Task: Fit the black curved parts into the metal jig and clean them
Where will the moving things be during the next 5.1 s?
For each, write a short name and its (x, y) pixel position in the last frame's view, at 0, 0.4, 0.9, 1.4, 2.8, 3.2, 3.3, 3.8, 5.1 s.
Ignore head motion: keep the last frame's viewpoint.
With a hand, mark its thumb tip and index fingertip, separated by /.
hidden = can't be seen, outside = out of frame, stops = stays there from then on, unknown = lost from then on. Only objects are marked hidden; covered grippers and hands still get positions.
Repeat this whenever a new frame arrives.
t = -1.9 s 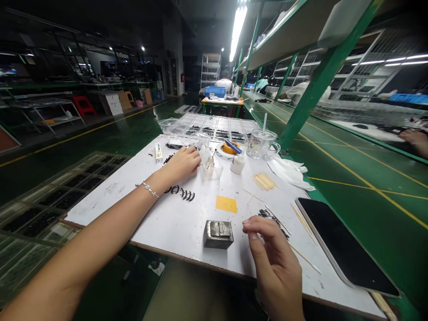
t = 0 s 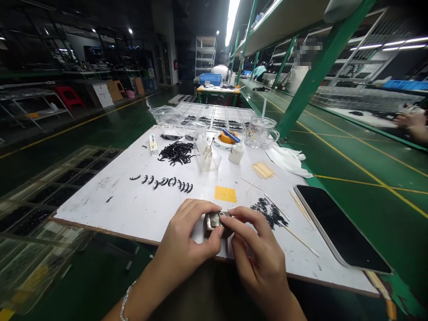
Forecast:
wooden toothpick: (249, 187) (249, 187) (256, 181) (263, 175) hidden hidden hidden hidden hidden
right hand: (237, 233)/(222, 217) (260, 203)/(251, 195) (255, 188)/(253, 195) (267, 174)/(266, 175) unknown

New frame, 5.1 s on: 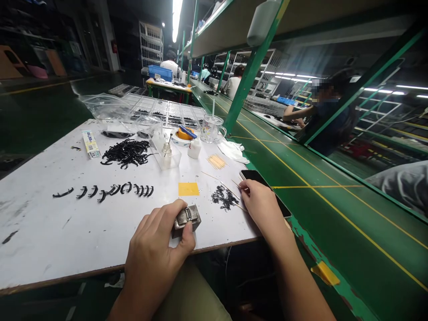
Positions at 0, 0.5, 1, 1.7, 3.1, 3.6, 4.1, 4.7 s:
wooden toothpick: hidden hidden hidden (209, 177) (209, 193) (205, 198) stops
right hand: (246, 190)/(239, 189) (246, 189)/(240, 192) (244, 185)/(241, 183) (210, 181)/(204, 178) (210, 190)/(206, 190) (207, 197)/(204, 195) stops

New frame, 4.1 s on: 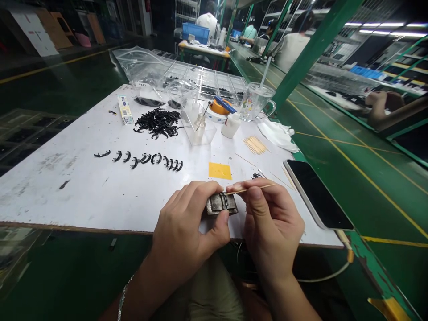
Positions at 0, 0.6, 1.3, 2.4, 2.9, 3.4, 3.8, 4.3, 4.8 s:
wooden toothpick: (249, 189) (250, 189) (238, 177) (250, 186) (250, 189) (251, 191) (267, 169) (240, 174) (240, 175)
right hand: (251, 188)/(247, 186) (254, 189)/(251, 185) (236, 175)/(230, 172) (254, 186)/(251, 182) (250, 190)/(247, 184) (251, 192)/(248, 186) (259, 171)/(257, 167) (236, 174)/(230, 171) (235, 175)/(231, 173)

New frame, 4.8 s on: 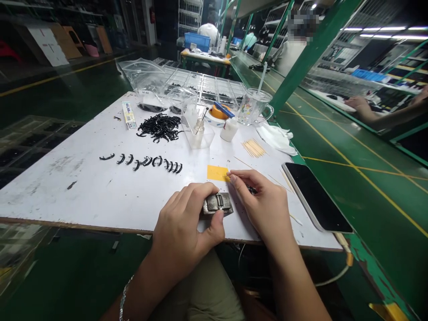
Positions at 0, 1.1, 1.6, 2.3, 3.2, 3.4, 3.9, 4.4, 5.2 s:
wooden toothpick: (237, 177) (245, 191) (244, 191) (244, 192) (351, 171) (240, 177) (238, 184) stops
right hand: (232, 177)/(229, 176) (247, 191)/(246, 188) (244, 191)/(243, 187) (244, 192)/(244, 188) (336, 169)/(300, 157) (241, 179)/(238, 176) (233, 183)/(229, 180) stops

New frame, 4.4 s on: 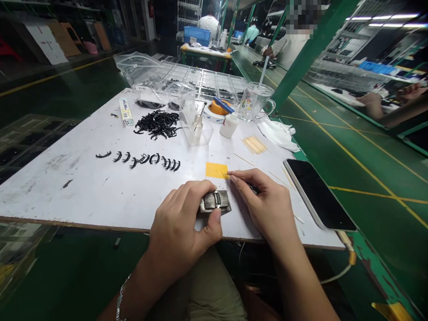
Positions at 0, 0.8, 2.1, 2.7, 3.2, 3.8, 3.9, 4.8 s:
wooden toothpick: (239, 179) (238, 180) (243, 201) (243, 202) (242, 202) hidden hidden hidden
right hand: (234, 178)/(230, 177) (232, 178)/(228, 177) (245, 200)/(248, 196) (246, 203)/(250, 200) (245, 201)/(252, 199) (299, 169)/(306, 147) (266, 174)/(251, 159) (252, 198)/(229, 189)

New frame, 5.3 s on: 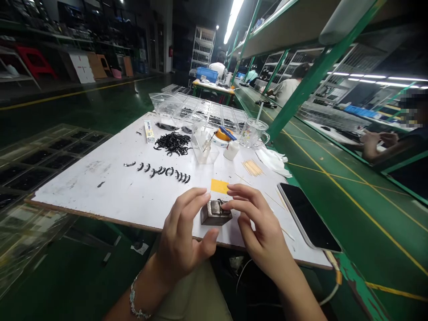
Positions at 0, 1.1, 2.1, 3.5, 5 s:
left hand: (214, 225)/(211, 199) (254, 258)/(247, 247) (236, 244)/(238, 245) (214, 202)/(219, 207) (213, 213)/(227, 207)
right hand: (243, 213)/(223, 209) (280, 222)/(272, 215) (247, 250)/(238, 248) (223, 214)/(218, 199) (223, 213)/(218, 199)

